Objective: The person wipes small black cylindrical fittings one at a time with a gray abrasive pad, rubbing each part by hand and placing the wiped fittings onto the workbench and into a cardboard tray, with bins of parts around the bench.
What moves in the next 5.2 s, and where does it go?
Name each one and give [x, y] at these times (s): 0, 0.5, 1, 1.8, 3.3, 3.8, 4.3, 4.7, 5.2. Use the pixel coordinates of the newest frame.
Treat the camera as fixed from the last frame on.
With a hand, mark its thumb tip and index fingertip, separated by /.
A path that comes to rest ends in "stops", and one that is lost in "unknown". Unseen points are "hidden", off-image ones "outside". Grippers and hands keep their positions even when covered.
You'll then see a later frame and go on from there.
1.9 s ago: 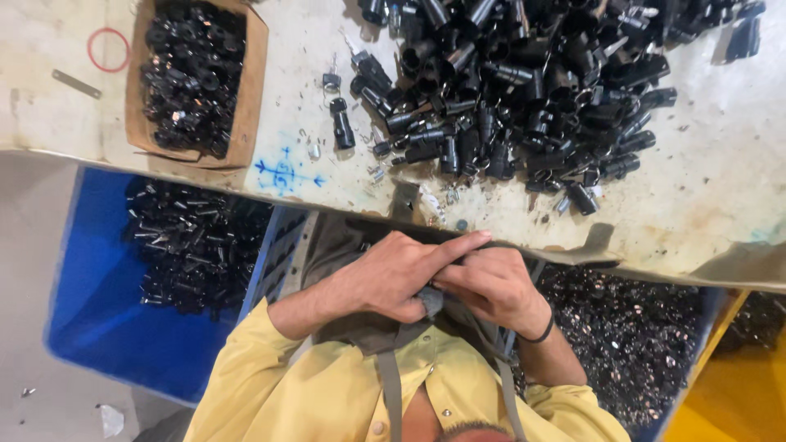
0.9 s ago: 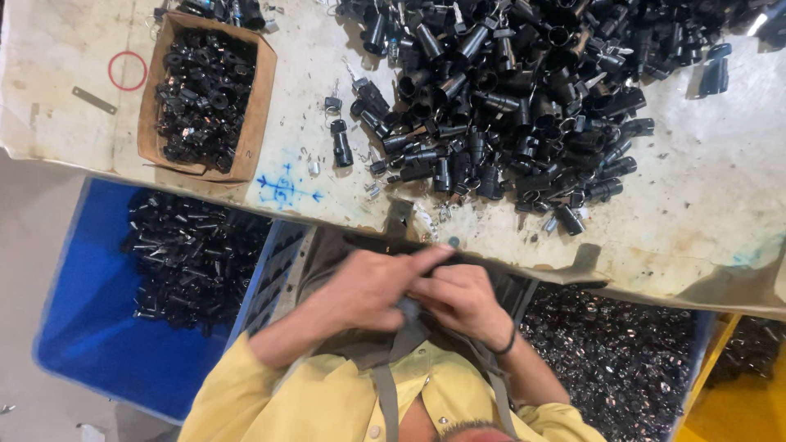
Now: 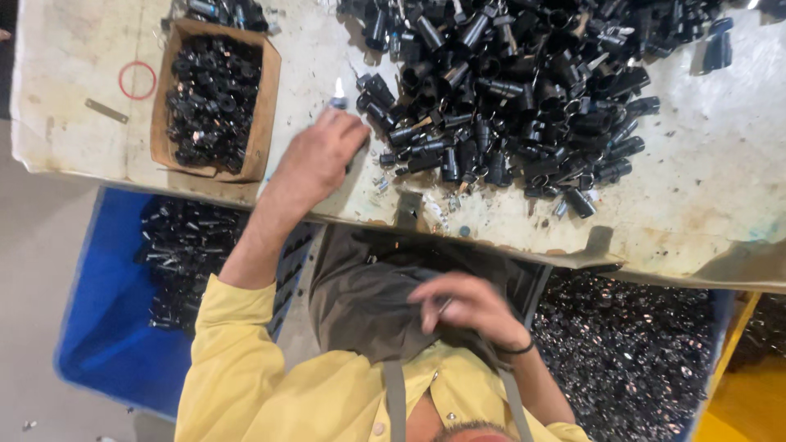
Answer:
gray abrasive pad: [422, 282] [420, 269] [448, 277] [384, 276] [442, 306] [286, 225] [341, 125] [383, 46] [375, 180]
black cylindrical fitting: [339, 107] [418, 236] [431, 262] hidden hidden hidden hidden hidden hidden
small black round caps: [443, 307] [482, 239] [461, 258] hidden hidden hidden hidden hidden hidden
left hand: [340, 150]/[366, 127] [437, 259]/[433, 237] [442, 278]/[446, 251] [369, 285]/[394, 214] [435, 307]/[469, 227] [287, 226]/[285, 166] [400, 40]/[401, 38] [375, 52]/[387, 19] [364, 159]/[386, 144]
right hand: [453, 305]/[430, 287] [497, 250]/[472, 219] [472, 257]/[463, 243] [475, 273]/[482, 246] [446, 284]/[446, 269] [460, 247]/[457, 239] [614, 312]/[639, 315] [587, 299]/[616, 310] [595, 295]/[608, 296]

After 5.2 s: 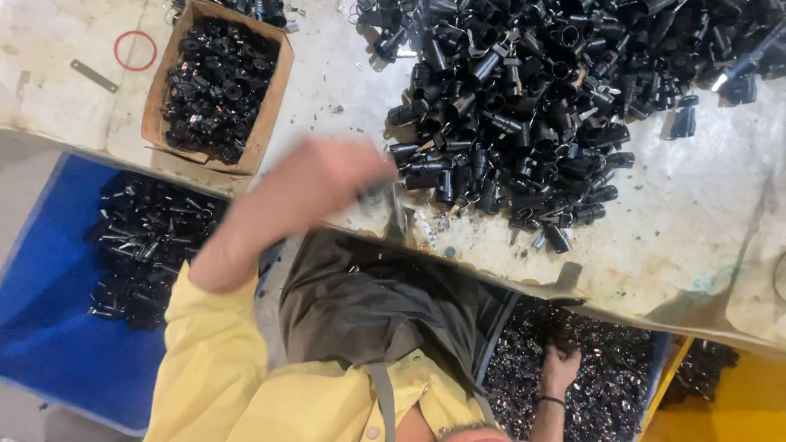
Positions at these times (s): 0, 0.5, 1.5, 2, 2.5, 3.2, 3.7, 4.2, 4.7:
gray abrasive pad: [372, 190] [402, 152] [393, 114] [388, 94] [381, 165] [369, 277] [434, 340] [291, 270] [345, 291]
black cylindrical fitting: hidden hidden hidden hidden hidden [375, 258] [432, 322] hidden hidden
handful of small black caps: hidden hidden hidden [603, 395] [606, 387] [495, 302] [496, 296] [497, 290] [471, 294]
left hand: [364, 169]/[388, 157] [382, 156]/[399, 113] [384, 92]/[410, 44] [375, 94]/[393, 50] [378, 187]/[399, 154] [385, 272]/[387, 271] [419, 340]/[470, 275] [298, 301]/[312, 241] unknown
right hand: [554, 327]/[564, 329] [644, 379]/[636, 375] [586, 337]/[617, 349] [635, 389]/[631, 375] [640, 386]/[633, 363] [506, 307]/[506, 295] [442, 325]/[449, 309] [503, 271]/[490, 270] [495, 292]/[469, 267]

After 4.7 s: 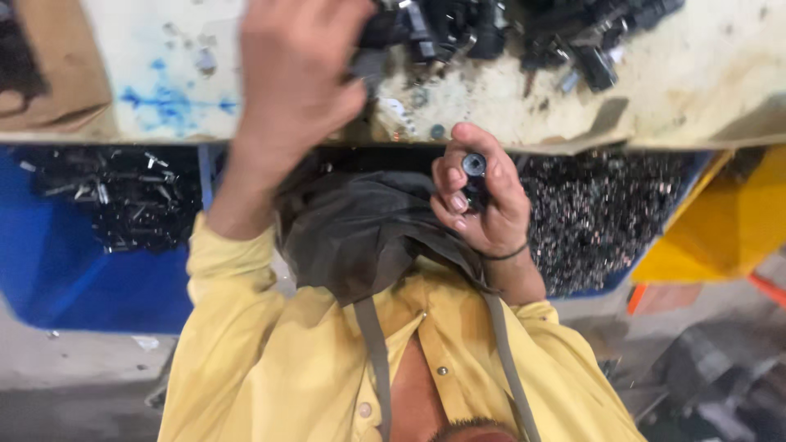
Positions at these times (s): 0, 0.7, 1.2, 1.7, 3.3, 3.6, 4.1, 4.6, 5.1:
gray abrasive pad: [316, 217] [425, 236] [96, 73] [404, 196] [377, 44] [367, 187] [103, 114] [395, 180] [409, 225]
black cylindrical fitting: hidden [420, 207] [215, 97] hidden hidden hidden hidden hidden hidden
black cylindrical fitting: hidden hidden hidden hidden hidden [339, 160] [211, 123] hidden hidden
black cylindrical fitting: hidden hidden hidden hidden hidden hidden hidden [380, 159] [407, 193]
handful of small black caps: [474, 176] [465, 157] [459, 145] [463, 154] [469, 164] [455, 173] [501, 138] [453, 140] [488, 212]
right hand: [505, 168]/[468, 138] [434, 209]/[446, 198] [472, 140]/[460, 103] [480, 157]/[476, 121] [488, 172]/[473, 134] [481, 176]/[473, 155] [508, 126]/[504, 94] [475, 145]/[452, 106] [443, 199]/[455, 186]

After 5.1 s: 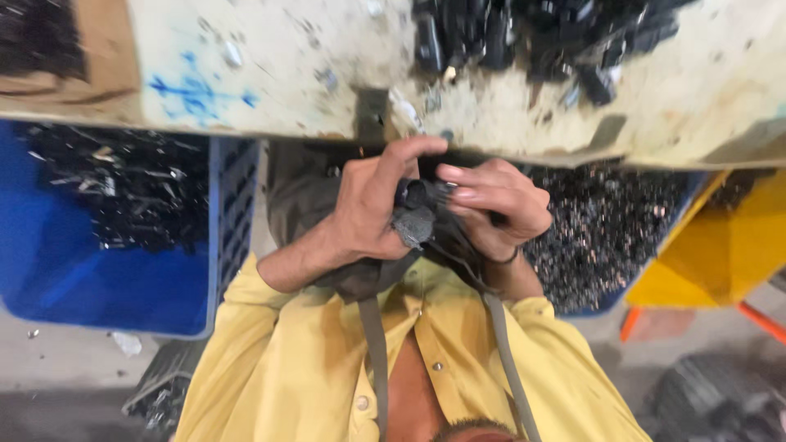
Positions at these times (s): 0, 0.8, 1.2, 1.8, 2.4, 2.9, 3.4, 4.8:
gray abrasive pad: [414, 226] [221, 169] [335, 31] [424, 241] [401, 260] [218, 209] hidden [421, 250]
black cylindrical fitting: hidden hidden outside [419, 209] [398, 226] hidden hidden hidden
black cylindrical fitting: hidden hidden hidden hidden hidden hidden [422, 65] [429, 219]
handful of small black caps: [491, 216] [466, 157] [466, 180] hidden hidden [533, 128] [482, 176] hidden
left hand: [432, 205]/[431, 145] [232, 178]/[184, 94] [319, 54]/[316, 9] [427, 231]/[440, 151] [398, 272]/[432, 165] [233, 211]/[210, 137] [390, 86]/[413, 47] [406, 258]/[469, 150]
right hand: [448, 202]/[461, 190] [486, 158]/[449, 155] [483, 184]/[467, 158] [435, 209]/[440, 202] [410, 239]/[413, 228] [487, 172]/[488, 144] [499, 184]/[492, 163] [432, 224]/[432, 212]

